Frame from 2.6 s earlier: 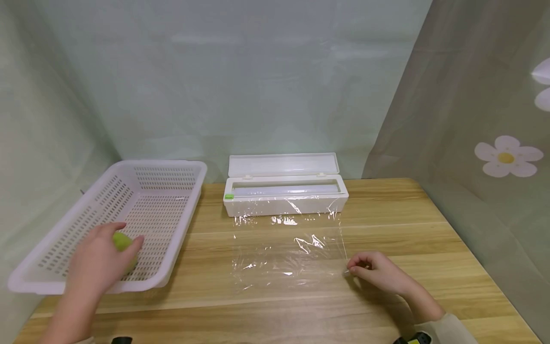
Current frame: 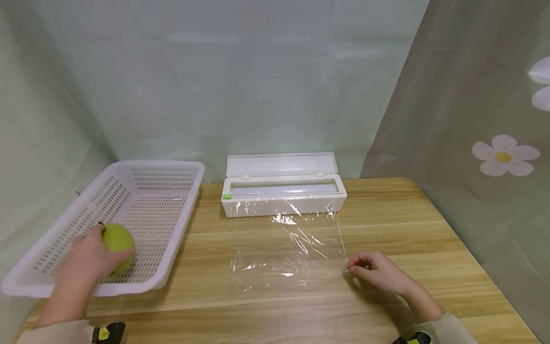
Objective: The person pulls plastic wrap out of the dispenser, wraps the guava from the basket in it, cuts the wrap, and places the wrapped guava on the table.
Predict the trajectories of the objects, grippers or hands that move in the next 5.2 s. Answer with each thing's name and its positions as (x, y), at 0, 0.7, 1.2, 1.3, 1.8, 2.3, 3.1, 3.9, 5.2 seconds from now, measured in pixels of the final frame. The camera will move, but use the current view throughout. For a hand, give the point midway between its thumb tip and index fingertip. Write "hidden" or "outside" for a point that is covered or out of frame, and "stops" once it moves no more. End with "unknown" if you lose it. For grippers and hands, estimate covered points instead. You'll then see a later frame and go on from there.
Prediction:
green pear-shaped guava: (112, 248) (113, 237) (116, 229) (118, 228) (127, 225) (133, 222) (140, 219) (152, 217) (180, 216)
left hand: (104, 238) (103, 228) (104, 222) (106, 220) (116, 219) (122, 217) (128, 214) (142, 213) (171, 215)

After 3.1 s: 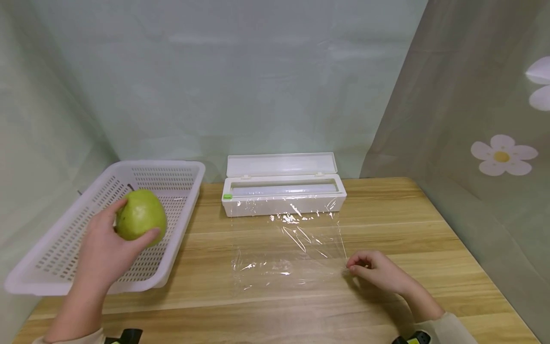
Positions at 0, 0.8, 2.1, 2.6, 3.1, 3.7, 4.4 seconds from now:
green pear-shaped guava: (141, 218) (154, 216) (181, 215) (192, 216) (205, 217) (219, 219) (238, 225)
left hand: (130, 214) (143, 213) (172, 215) (184, 215) (196, 217) (211, 220) (228, 225)

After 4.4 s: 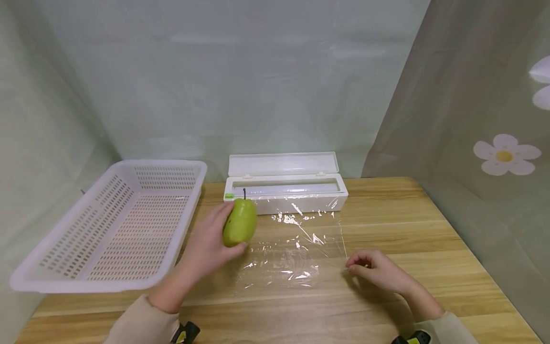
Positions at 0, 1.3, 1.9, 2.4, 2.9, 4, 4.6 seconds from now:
green pear-shaped guava: (240, 224) (277, 235) (290, 242) (296, 245) (299, 246) (295, 239) (292, 238)
left hand: (230, 224) (266, 239) (279, 246) (285, 249) (289, 250) (281, 252) (263, 256)

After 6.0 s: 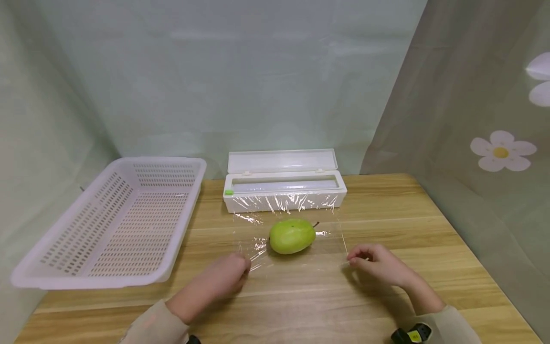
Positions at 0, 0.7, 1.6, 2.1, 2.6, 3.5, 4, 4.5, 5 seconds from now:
green pear-shaped guava: (292, 236) (292, 236) (292, 236) (292, 236) (291, 234) (290, 232) (288, 227) (286, 225) (285, 218)
clear plastic wrap sheet: (290, 245) (290, 233) (289, 229) (291, 231) (291, 230) (290, 227) (289, 222) (287, 221) (285, 215)
left hand: (234, 279) (234, 260) (237, 236) (244, 232) (280, 242) (278, 228) (277, 220) (275, 215) (268, 207)
right hand: (341, 262) (342, 246) (328, 227) (325, 228) (326, 229) (322, 225) (284, 246) (278, 232) (277, 222)

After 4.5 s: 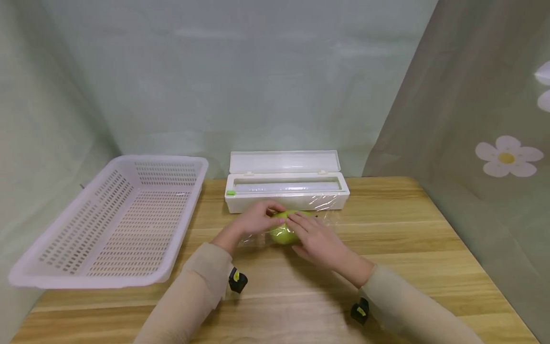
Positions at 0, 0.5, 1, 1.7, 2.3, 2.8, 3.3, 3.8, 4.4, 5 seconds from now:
right hand: (280, 234) (279, 224) (281, 219) (281, 223) (277, 221) (278, 218) (281, 217) (281, 220) (284, 218) (284, 225)

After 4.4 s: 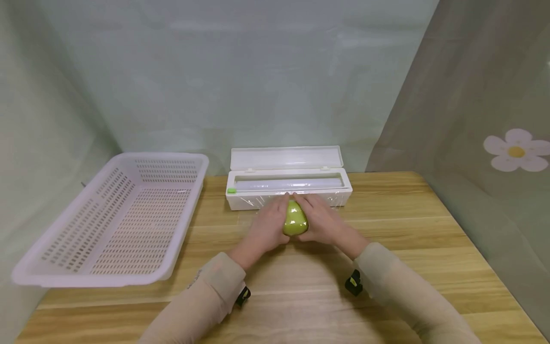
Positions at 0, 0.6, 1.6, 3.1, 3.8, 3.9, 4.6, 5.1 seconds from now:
green pear-shaped guava: (295, 218) (294, 222) (294, 227) (294, 234) (294, 237) (295, 236) stops
clear plastic wrap sheet: (295, 215) (294, 218) (294, 222) (294, 227) (294, 230) (295, 230) stops
left hand: (279, 217) (279, 222) (277, 228) (282, 235) (281, 241) (281, 241) (283, 239) (283, 234)
right hand: (286, 216) (286, 222) (287, 228) (287, 236) (287, 240) (288, 240) (290, 236) (286, 234)

